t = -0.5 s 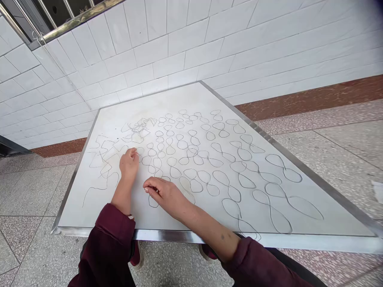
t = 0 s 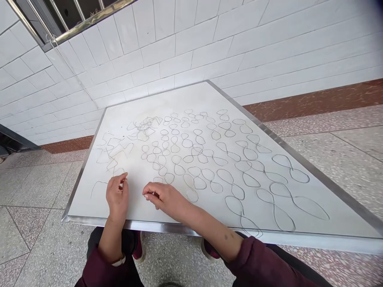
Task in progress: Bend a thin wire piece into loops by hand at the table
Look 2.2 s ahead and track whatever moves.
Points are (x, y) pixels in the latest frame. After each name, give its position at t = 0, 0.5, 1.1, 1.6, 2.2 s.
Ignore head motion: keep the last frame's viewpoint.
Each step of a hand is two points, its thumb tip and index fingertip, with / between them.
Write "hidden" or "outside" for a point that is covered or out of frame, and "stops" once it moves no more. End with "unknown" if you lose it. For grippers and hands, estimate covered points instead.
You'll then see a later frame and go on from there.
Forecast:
thin bent wire piece: (102, 183) (113, 176) (111, 178) (111, 177) (102, 186)
left hand: (125, 180)/(128, 174) (111, 187)/(107, 176) (97, 190)/(94, 177) (108, 191)/(107, 180) (96, 204)/(91, 190)
right hand: (148, 195)/(146, 199) (140, 265)/(140, 271) (205, 259)/(197, 254) (180, 246)/(175, 244) (168, 249)/(161, 247)

